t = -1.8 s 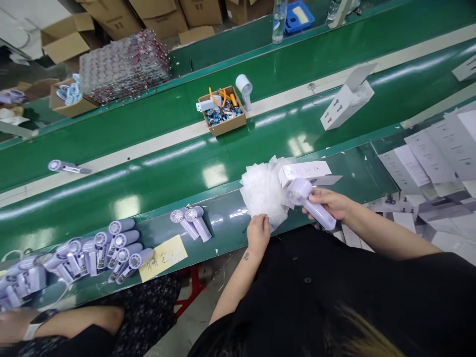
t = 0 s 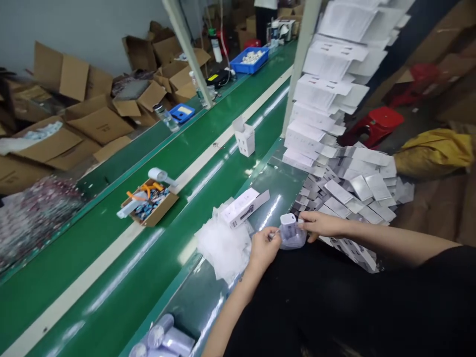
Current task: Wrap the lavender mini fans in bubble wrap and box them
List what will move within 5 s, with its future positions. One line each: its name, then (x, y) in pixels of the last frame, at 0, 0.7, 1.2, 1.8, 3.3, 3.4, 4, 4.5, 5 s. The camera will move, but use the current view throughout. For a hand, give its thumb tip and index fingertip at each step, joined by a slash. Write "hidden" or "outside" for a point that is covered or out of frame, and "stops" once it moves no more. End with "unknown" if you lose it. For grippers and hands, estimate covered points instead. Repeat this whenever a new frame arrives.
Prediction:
lavender mini fan: (290, 230) (288, 189) (261, 181) hidden hidden hidden hidden hidden hidden
lavender mini fan: (173, 339) hidden hidden hidden (185, 318) (209, 287) (258, 240) (259, 263) (266, 259)
bubble wrap pouch: (290, 235) (289, 189) (263, 181) (288, 154) hidden hidden hidden hidden hidden
bubble wrap pouch: hidden hidden hidden hidden hidden hidden (218, 252) (208, 263) (214, 266)
white fan box: hidden (304, 145) (293, 169) (291, 174) (237, 146) stops
left hand: (277, 233)/(281, 234) (281, 187)/(281, 187) (247, 170)/(246, 176) (296, 168)/(295, 159) (193, 314)/(200, 315) (210, 299)/(216, 294) (220, 274)/(223, 267) (225, 276)/(229, 275) (242, 278)/(245, 272)
right hand: (296, 227)/(300, 226) (309, 149)/(311, 150) (296, 177)/(301, 169) (293, 179)/(293, 163) (226, 267)/(231, 265) (220, 271)/(224, 271) (254, 240)/(249, 238) (248, 266)/(246, 262) (250, 262)/(248, 253)

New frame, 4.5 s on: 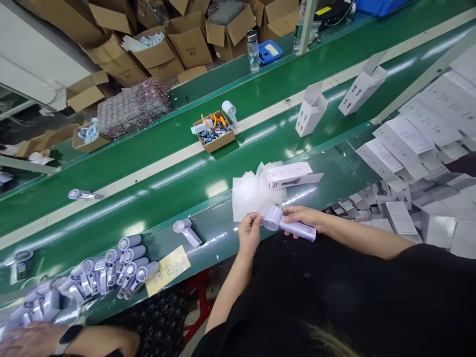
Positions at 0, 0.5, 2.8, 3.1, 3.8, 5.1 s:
lavender mini fan: (289, 224) (299, 225) hidden (345, 168) (362, 155) hidden
lavender mini fan: (187, 232) (187, 232) hidden hidden hidden (201, 223)
bubble wrap pouch: (248, 198) (254, 203) hidden (345, 167) (362, 155) hidden
white fan box: hidden hidden (406, 218) (402, 190) (347, 169) (315, 110)
left hand: (259, 215)/(260, 217) (273, 225)/(278, 223) unknown
right hand: (282, 220)/(278, 216) (287, 218)/(285, 211) (432, 225)/(429, 234) (424, 198)/(431, 183) (351, 177)/(360, 161) (309, 141)/(308, 135)

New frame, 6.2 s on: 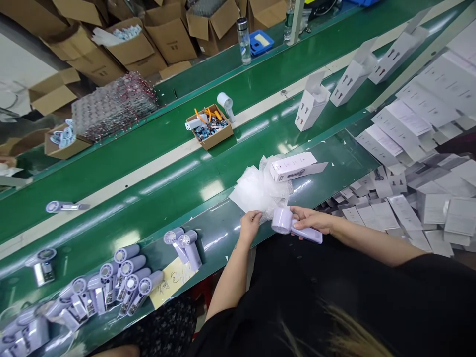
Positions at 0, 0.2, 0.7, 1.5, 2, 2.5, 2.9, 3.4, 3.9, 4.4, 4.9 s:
lavender mini fan: (295, 225) (280, 225) (299, 236) (366, 233) (372, 213) (370, 207) (370, 174) (399, 136) (402, 148) (358, 124) hidden
bubble wrap pouch: (250, 196) (253, 197) (273, 202) (358, 218) (376, 216) (371, 208) (371, 175) (399, 136) (402, 148) (358, 124) hidden
white fan box: hidden hidden hidden hidden (367, 217) (378, 224) (405, 195) (340, 166) (341, 161) (329, 133) (298, 114)
left hand: (261, 215)/(264, 215) (265, 221)/(264, 223) (280, 231)/(282, 233) (383, 240)/(375, 234) (375, 217)/(367, 212) (369, 203)/(357, 199) (363, 163)/(351, 160) (390, 141)/(381, 139) (395, 151)/(392, 145) (361, 175)/(359, 174) (195, 246)/(193, 250)
right hand: (294, 227)/(282, 211) (280, 228)/(270, 217) (294, 226)/(293, 220) (359, 229)/(363, 232) (398, 220)/(395, 221) (410, 226)/(407, 234) (437, 201)/(453, 187) (363, 167)/(375, 146) (362, 169)/(366, 153) (356, 136)/(365, 112) (310, 107)/(310, 99)

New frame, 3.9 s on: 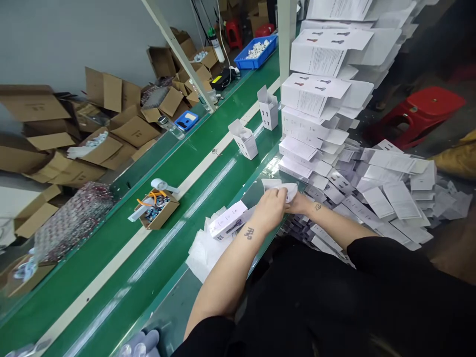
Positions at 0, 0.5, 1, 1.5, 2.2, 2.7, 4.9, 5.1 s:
lavender mini fan: (285, 191) (253, 177) hidden hidden hidden hidden hidden hidden
lavender mini fan: outside outside outside (202, 293) (216, 308) (235, 314) (286, 247) (275, 235)
bubble wrap pouch: (285, 191) (253, 177) hidden hidden hidden hidden hidden hidden
bubble wrap pouch: hidden hidden hidden hidden (189, 280) (191, 293) (294, 246) (282, 234)
white fan box: (280, 193) (259, 174) (233, 165) (239, 149) stops
white fan box: hidden hidden hidden hidden hidden hidden (371, 224) (353, 215)
left hand: (279, 197)/(279, 190) (254, 234)/(259, 229) outside unknown
right hand: (277, 210)/(276, 194) (257, 187)/(254, 167) (219, 173)/(214, 168) (188, 289)/(196, 282) (197, 314)/(204, 305) (215, 310)/(223, 294) (369, 231)/(368, 236) (346, 227)/(365, 216)

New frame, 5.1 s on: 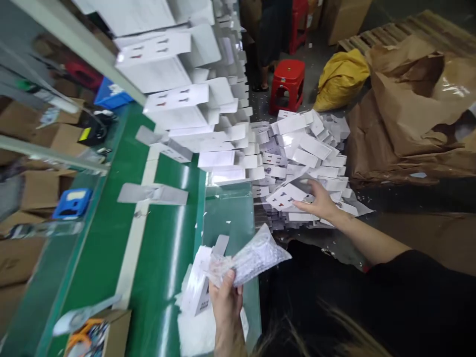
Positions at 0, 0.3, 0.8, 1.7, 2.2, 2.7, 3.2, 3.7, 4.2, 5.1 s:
lavender mini fan: (249, 261) (207, 241) (207, 239) (228, 230) hidden hidden hidden hidden hidden hidden
lavender mini fan: outside outside outside outside outside outside (243, 284) (258, 316) (251, 311) (275, 336)
bubble wrap pouch: (251, 259) (207, 241) (207, 239) (228, 230) hidden hidden hidden hidden hidden hidden
bubble wrap pouch: hidden hidden hidden hidden hidden hidden (211, 331) outside outside outside
white fan box: (288, 196) (240, 213) (239, 215) (237, 217) (158, 240) (156, 234) stops
left hand: (231, 271)/(223, 264) (200, 261)/(189, 258) (188, 254)/(186, 256) (234, 248)/(238, 236) outside outside (234, 344)/(233, 339) outside outside outside
right hand: (295, 203)/(300, 183) (238, 231)/(235, 216) unknown

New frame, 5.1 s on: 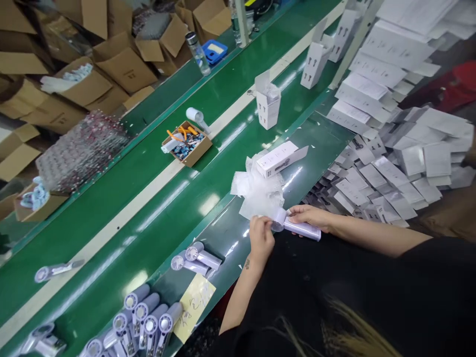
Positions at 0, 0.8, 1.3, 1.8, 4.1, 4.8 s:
lavender mini fan: (295, 225) (390, 188) (353, 184) (365, 165) hidden hidden
lavender mini fan: (203, 255) hidden hidden hidden (277, 193) (280, 210)
bubble wrap pouch: (262, 207) (376, 196) (351, 189) (359, 171) hidden hidden
white fan box: hidden hidden hidden (413, 164) (250, 112) (250, 112)
left hand: (270, 224)/(273, 225) (363, 196)/(357, 191) (344, 185)/(341, 187) (342, 160)/(336, 159) (232, 196)/(236, 199) (244, 204)/(238, 201)
right hand: (289, 220)/(287, 217) (387, 194)/(382, 199) unknown

